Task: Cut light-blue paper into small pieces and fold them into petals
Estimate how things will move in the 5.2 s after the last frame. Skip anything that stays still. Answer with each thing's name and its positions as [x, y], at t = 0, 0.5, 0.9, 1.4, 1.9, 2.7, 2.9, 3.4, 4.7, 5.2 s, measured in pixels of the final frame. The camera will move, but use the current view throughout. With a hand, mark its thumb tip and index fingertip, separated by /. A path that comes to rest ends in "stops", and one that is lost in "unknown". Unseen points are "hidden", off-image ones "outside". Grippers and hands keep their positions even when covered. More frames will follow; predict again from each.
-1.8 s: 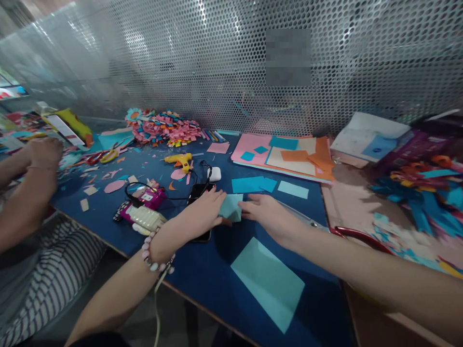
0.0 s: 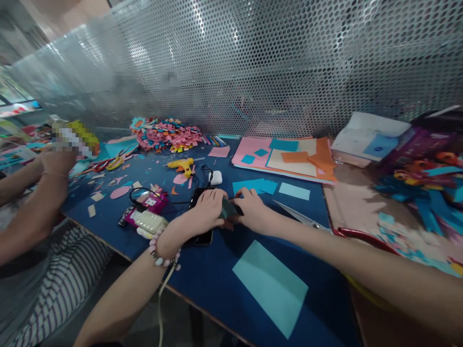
stack of small light-blue paper pieces: [231, 209] [230, 208] [228, 208] [226, 211] [226, 213] [228, 216] [228, 215] [241, 201] [251, 199] [252, 203]
left hand: [230, 224]/[227, 202] [232, 224]/[226, 192] [232, 222]/[224, 191] [230, 218]/[222, 184] [229, 221]/[221, 190] [228, 219]/[219, 192] [227, 220]/[219, 193] [236, 214]/[230, 197] [246, 201]/[254, 205] [245, 205]/[249, 208]
right hand: [229, 218]/[229, 208] [229, 217]/[228, 190] [229, 213]/[226, 192] [225, 211]/[220, 199] [224, 210]/[221, 204] [223, 215]/[222, 205] [222, 217]/[223, 215] [241, 209]/[236, 197] [265, 202]/[263, 204] [263, 205]/[265, 201]

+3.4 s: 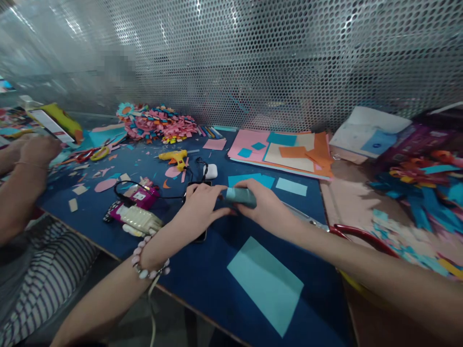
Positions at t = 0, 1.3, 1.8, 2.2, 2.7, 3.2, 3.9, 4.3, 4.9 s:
stack of small light-blue paper pieces: [238, 197] [248, 196] [248, 200] [246, 200] [251, 198] [254, 202] [254, 209] [248, 216] [247, 230]
left hand: [232, 210]/[227, 192] [244, 197]/[252, 201] [243, 201]/[246, 204] [245, 202]/[244, 201] [245, 200]/[252, 197] [254, 212]/[261, 209] [243, 225]/[251, 226] [250, 234]/[256, 236] [254, 246]/[260, 265]
right hand: [237, 205]/[233, 192] [263, 198]/[261, 200] [262, 201]/[264, 196] [260, 202]/[263, 197] [264, 198]/[272, 188] [257, 211]/[278, 176] [247, 218]/[256, 194] [250, 215]/[248, 194] [259, 219]/[254, 207]

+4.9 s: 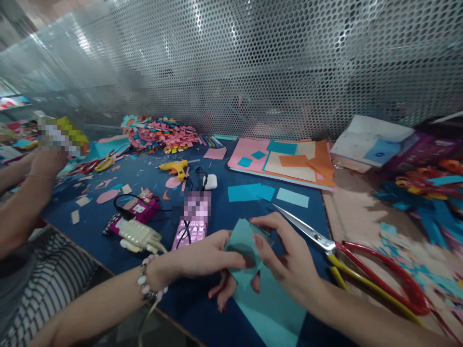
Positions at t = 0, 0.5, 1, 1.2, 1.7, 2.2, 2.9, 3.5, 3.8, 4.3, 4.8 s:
stack of small light-blue paper pieces: [245, 249] [241, 242] [241, 242] [243, 239] [249, 230] stops
left hand: [251, 267]/[258, 288] [248, 255]/[248, 278] [256, 255]/[258, 281] [256, 255]/[256, 272] [239, 233]/[249, 219] [236, 229]/[246, 226] [236, 233]/[247, 232] [239, 232]/[245, 235] [244, 229]/[244, 234] [248, 225]/[266, 231] [249, 224]/[265, 232]
right hand: [256, 237]/[250, 224] [257, 239]/[251, 220] [260, 240]/[249, 226] [260, 237]/[251, 224] [269, 234]/[251, 226] [263, 236]/[246, 222] [262, 238]/[245, 220] [256, 239]/[245, 219] [256, 225]/[258, 231] [256, 225]/[253, 229] [258, 224]/[264, 231]

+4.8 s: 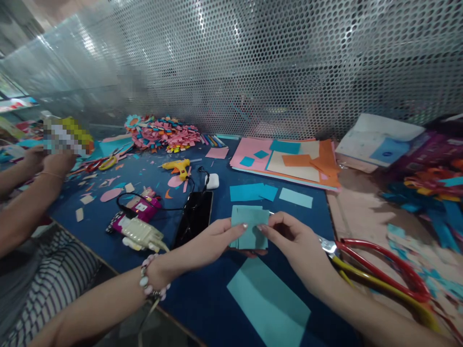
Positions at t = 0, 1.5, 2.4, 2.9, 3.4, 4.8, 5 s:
stack of small light-blue paper pieces: [249, 228] [252, 227] [252, 223] [254, 223] [252, 224] [258, 220] [256, 217]
left hand: [251, 224]/[268, 232] [251, 227]/[262, 232] [249, 221]/[261, 221] [250, 223]/[261, 222] [254, 230]/[255, 232] [249, 218]/[256, 224] [257, 229]/[259, 224]
right hand: [261, 224]/[267, 231] [264, 220]/[272, 229] [265, 220]/[269, 230] [265, 219]/[264, 227] [268, 218]/[269, 227] [271, 214]/[269, 210] [262, 219]/[262, 204]

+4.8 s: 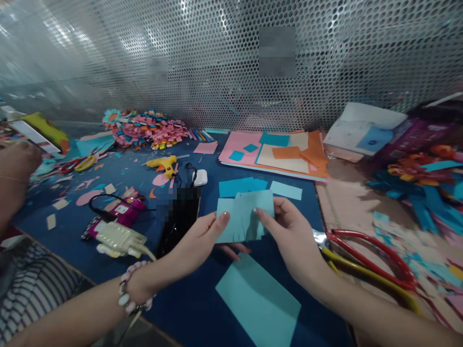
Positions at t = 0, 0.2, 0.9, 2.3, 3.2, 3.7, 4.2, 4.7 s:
stack of small light-blue paper pieces: [245, 216] [242, 213] [237, 223] [245, 248] [240, 215] [244, 220] stops
large light-blue paper sheet: [259, 302] [259, 302] [259, 302] [259, 302] [259, 302] [269, 326] [276, 268] [271, 242]
left hand: [236, 215]/[244, 220] [245, 225]/[247, 220] [240, 236]/[252, 231] [239, 254]/[245, 260] [228, 247]/[241, 217] [246, 336]/[274, 302] [262, 260]/[264, 270] [264, 230]/[278, 235]
right hand: [258, 209]/[257, 205] [249, 214]/[249, 199] [239, 230]/[243, 194] [238, 238]/[233, 216] [253, 200]/[248, 195] outside/[263, 284] [293, 258]/[290, 255] [288, 274]/[281, 241]

